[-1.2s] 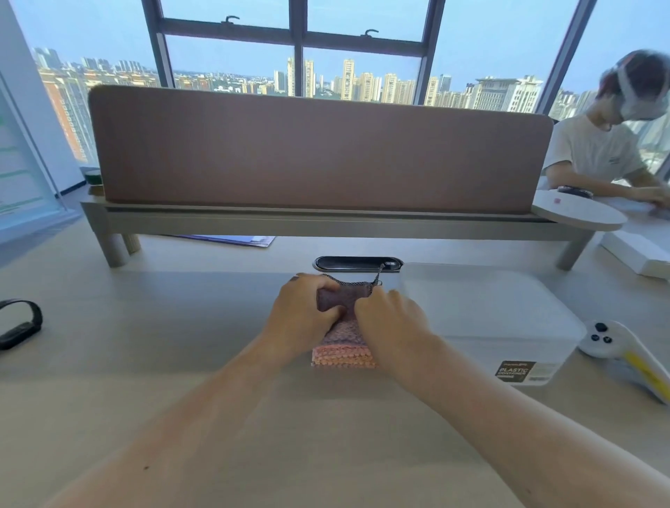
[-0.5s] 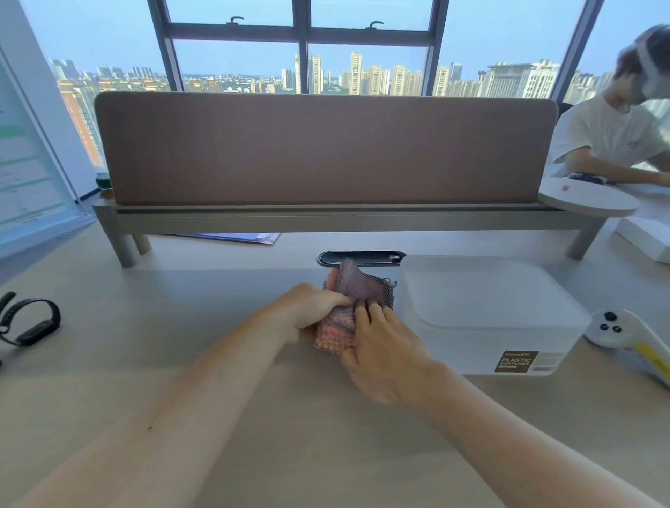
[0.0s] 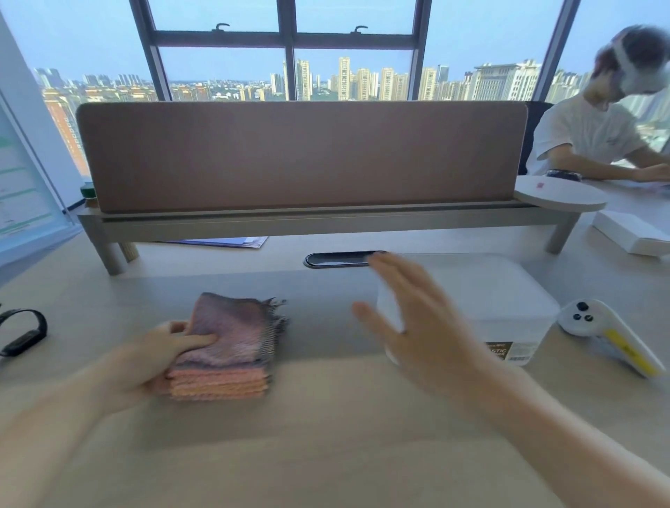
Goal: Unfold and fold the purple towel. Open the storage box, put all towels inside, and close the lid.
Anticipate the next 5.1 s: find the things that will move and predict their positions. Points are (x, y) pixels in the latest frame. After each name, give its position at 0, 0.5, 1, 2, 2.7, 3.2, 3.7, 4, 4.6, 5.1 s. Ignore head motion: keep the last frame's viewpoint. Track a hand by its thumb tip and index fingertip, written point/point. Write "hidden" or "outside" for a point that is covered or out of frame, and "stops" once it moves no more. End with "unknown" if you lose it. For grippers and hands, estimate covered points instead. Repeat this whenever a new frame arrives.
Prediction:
stack of folded purple, pink and orange towels: (225, 347) (151, 367) (151, 367) (151, 367) (167, 350) (146, 316) (329, 280) (327, 326) (322, 351) (322, 357)
translucent plastic storage box with hinged lid: (476, 306) (457, 308) (340, 362) (338, 377) stops
left hand: (217, 342)/(216, 338) (288, 289)/(269, 268) (289, 372)/(286, 328) (161, 276)/(141, 276) unknown
right hand: (358, 303)/(369, 255) (507, 293)/(517, 296) (400, 337)/(402, 311) (380, 248)/(382, 228) (89, 393)/(165, 341) (39, 368)/(113, 334) (350, 250)/(325, 281) (340, 318)/(351, 299) (330, 364)/(341, 359) (343, 385)/(340, 325)

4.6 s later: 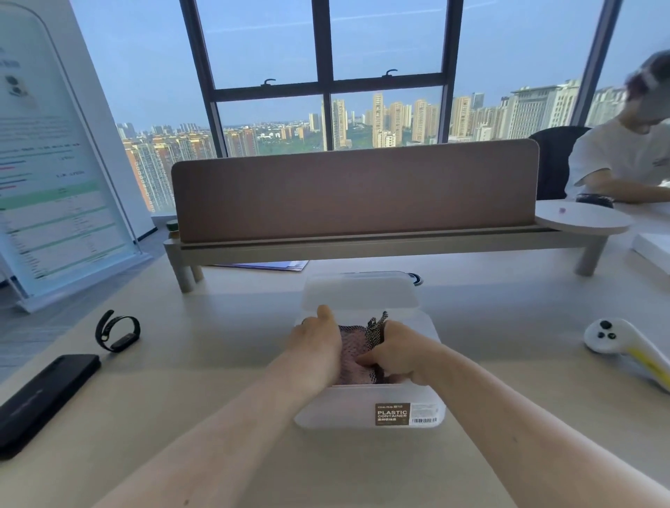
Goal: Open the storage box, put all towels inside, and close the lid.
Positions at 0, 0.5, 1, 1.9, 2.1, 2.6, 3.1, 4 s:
stack of folded purple, pink and orange towels: (354, 354) (354, 358) (356, 358) (342, 362) (342, 362) hidden hidden hidden
translucent plastic storage box with hinged lid: (368, 372) (368, 372) (368, 372) (368, 362) (365, 359) (364, 373) (364, 375) (409, 325)
left hand: (318, 353)/(319, 317) (353, 384)/(349, 344) (363, 386)/(359, 341) (292, 280)/(310, 301) (274, 262)/(302, 276) (246, 264)/(284, 275) (320, 344)/(288, 312) (369, 334)/(358, 310)
right hand: (361, 365)/(370, 361) (371, 381)/(369, 332) (362, 373)/(384, 356) (417, 266)/(406, 302) (442, 241)/(408, 276) (472, 255)/(434, 275) (410, 344)/(431, 312) (471, 322)/(461, 315)

